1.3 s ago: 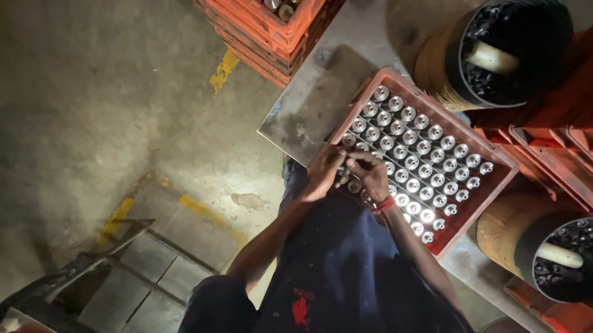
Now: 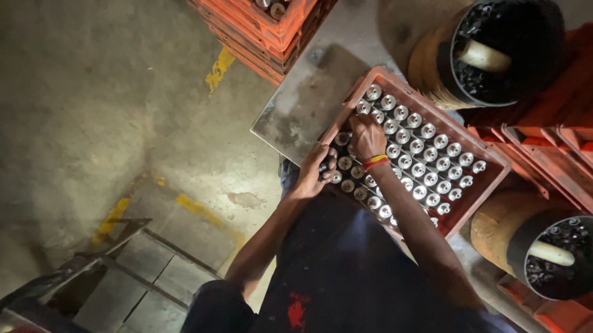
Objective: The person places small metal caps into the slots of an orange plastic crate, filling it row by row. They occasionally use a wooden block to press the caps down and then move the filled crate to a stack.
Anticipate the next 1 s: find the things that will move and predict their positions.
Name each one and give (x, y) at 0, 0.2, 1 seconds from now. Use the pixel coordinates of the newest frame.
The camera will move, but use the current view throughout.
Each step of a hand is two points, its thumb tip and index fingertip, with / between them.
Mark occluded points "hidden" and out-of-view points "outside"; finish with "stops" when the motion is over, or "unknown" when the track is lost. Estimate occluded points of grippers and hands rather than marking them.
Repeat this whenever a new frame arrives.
left hand: (324, 144)/(333, 151) (331, 146)/(344, 143) (327, 151)/(337, 150)
right hand: (353, 127)/(349, 121) (356, 142)/(360, 129) (364, 112)/(360, 107)

